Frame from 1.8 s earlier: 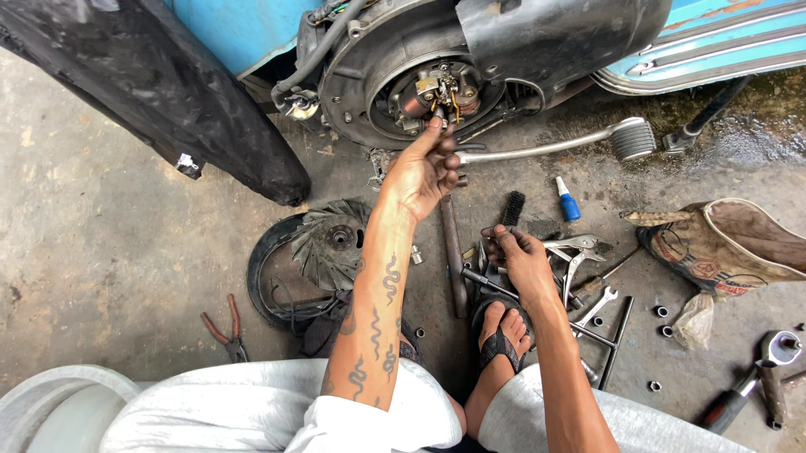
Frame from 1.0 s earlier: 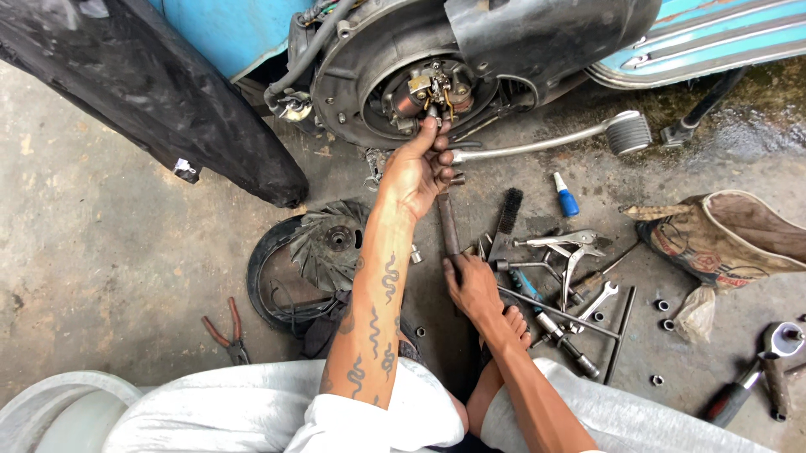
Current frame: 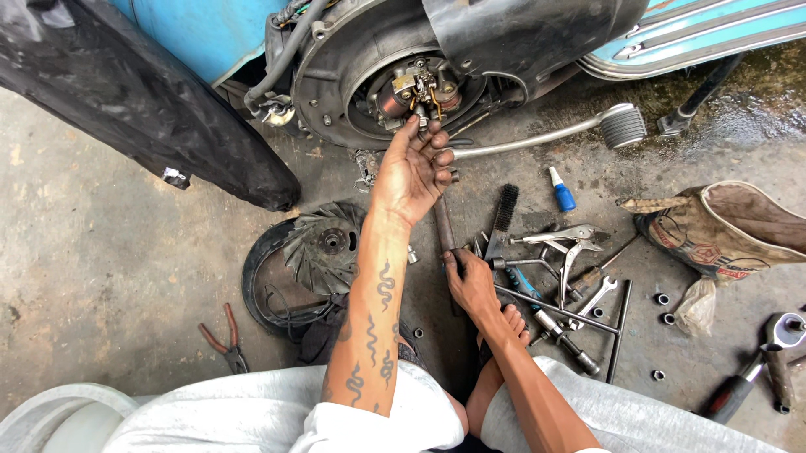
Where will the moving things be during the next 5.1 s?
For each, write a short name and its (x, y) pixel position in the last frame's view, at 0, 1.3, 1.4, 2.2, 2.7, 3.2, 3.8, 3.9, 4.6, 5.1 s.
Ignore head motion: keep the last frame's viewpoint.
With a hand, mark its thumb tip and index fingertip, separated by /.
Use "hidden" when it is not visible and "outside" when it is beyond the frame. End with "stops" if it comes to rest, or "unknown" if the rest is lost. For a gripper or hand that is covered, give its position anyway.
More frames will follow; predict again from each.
small silver flange nut: (423, 123) (423, 122) (422, 125) (418, 131) (416, 135) (416, 128) (414, 130) (414, 129) (408, 126) (404, 128)
left hand: (415, 125)/(439, 131) (417, 127)/(436, 129) (415, 130)/(439, 128) (426, 192)/(420, 149) (406, 149)/(412, 137) (403, 139)/(402, 129) (410, 142)/(407, 133) (408, 141)/(404, 133) (398, 133)/(396, 128) (400, 137)/(396, 129)
right hand: (450, 258)/(453, 275) (451, 255)/(450, 272) (449, 256)/(449, 271) (437, 217)/(439, 197) (415, 147)/(417, 128) (424, 141)/(429, 138) (419, 132)/(418, 129) (425, 135)/(424, 132) (425, 130)/(424, 127) (413, 129)/(412, 128)

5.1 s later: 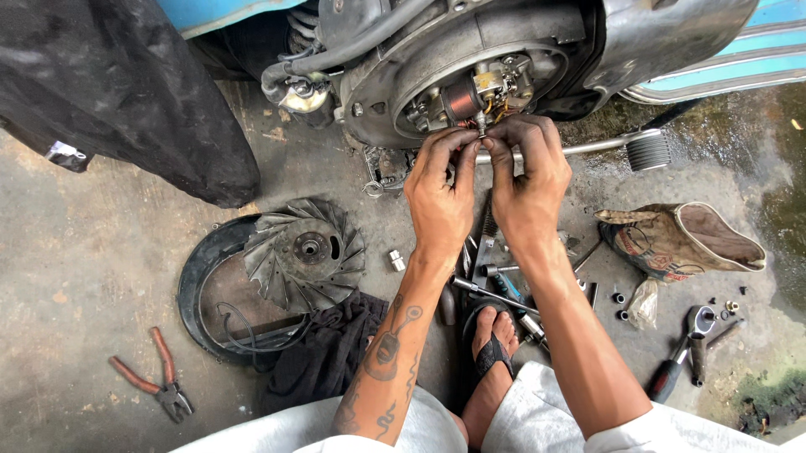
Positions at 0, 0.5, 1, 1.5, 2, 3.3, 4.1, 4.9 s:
left hand: (475, 146)/(473, 137) (473, 149)/(473, 137) (479, 146)/(483, 139) (476, 144)/(481, 136) (475, 146)/(475, 138) (469, 146)/(473, 133) (455, 155)/(470, 142) (471, 147)/(476, 132)

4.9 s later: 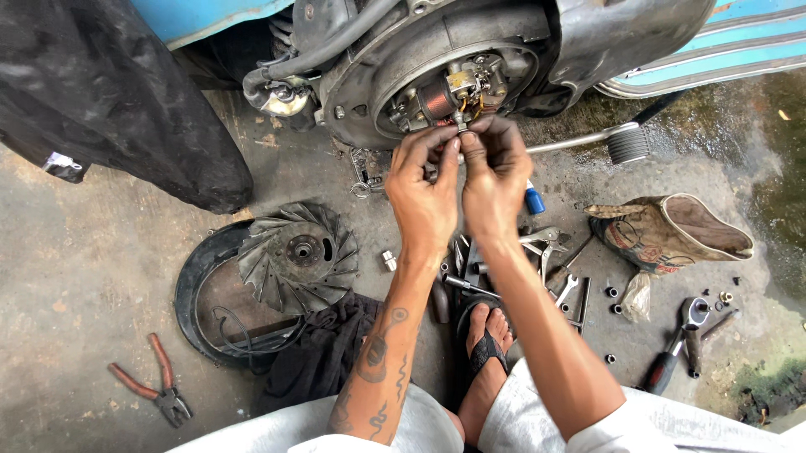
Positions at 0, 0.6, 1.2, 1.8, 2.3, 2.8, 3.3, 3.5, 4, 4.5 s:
left hand: (450, 145)/(453, 130) (452, 142)/(459, 133) (455, 143)/(455, 134) (456, 144)/(461, 133) (392, 164)/(416, 141) (398, 162)/(424, 143) (460, 149)/(464, 138) (463, 145)/(466, 136) (454, 149)/(454, 140) (454, 147)/(459, 129)
right hand: (469, 138)/(474, 132) (472, 143)/(473, 143) (472, 141)/(476, 130) (468, 144)/(468, 137) (447, 136)/(465, 154) (465, 128)/(446, 150) (468, 141)/(470, 132) (470, 138)/(475, 132) (485, 136)/(478, 132) (482, 146)/(459, 146)

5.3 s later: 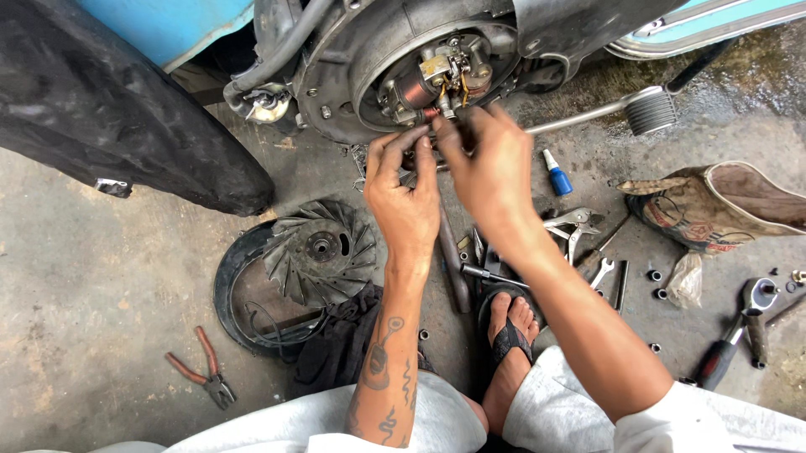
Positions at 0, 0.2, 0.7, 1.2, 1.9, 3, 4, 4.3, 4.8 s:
small silver flange nut: (448, 115) (453, 117) (447, 116) (450, 126) (452, 120) (502, 158) (534, 158) (527, 161) (492, 173)
left hand: (421, 144)/(425, 132) (409, 151)/(412, 139) (413, 150)/(422, 138) (424, 146)/(436, 128) (421, 147)/(433, 128) (450, 130)/(472, 130) (463, 116)/(496, 119) (433, 136)/(450, 158) (445, 133)/(456, 144)
right hand: (436, 129)/(457, 150) (431, 139)/(469, 149) (443, 126)/(451, 143) (450, 138)/(457, 125) (442, 134)/(462, 130) (492, 167)/(507, 161) (523, 166)/(540, 160) (518, 171)/(536, 159) (487, 185)/(502, 170)

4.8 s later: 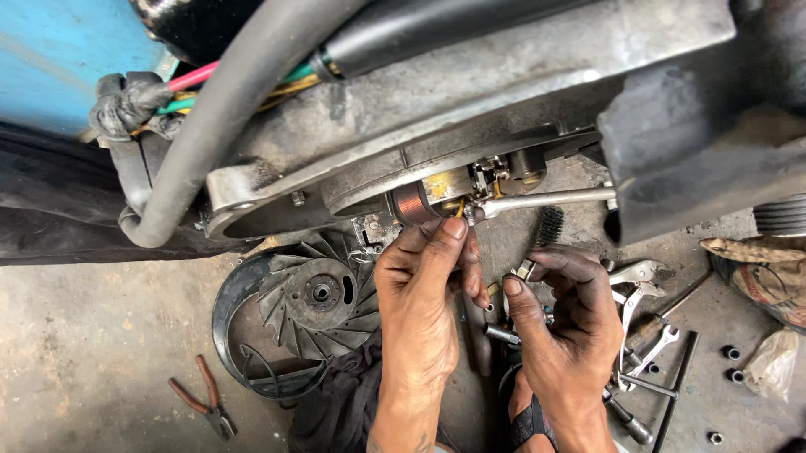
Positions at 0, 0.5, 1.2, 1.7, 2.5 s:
small silver flange nut: (525, 269) (481, 237) (468, 227) hidden hidden
left hand: (457, 231)/(473, 243) (456, 250)/(463, 232) (446, 255)/(445, 239) (423, 241)/(426, 228) (423, 302)/(431, 329)
right hand: (516, 286)/(540, 267) (470, 253)/(500, 235) (464, 241)/(498, 236) (493, 239)/(506, 249) (572, 290)/(559, 302)

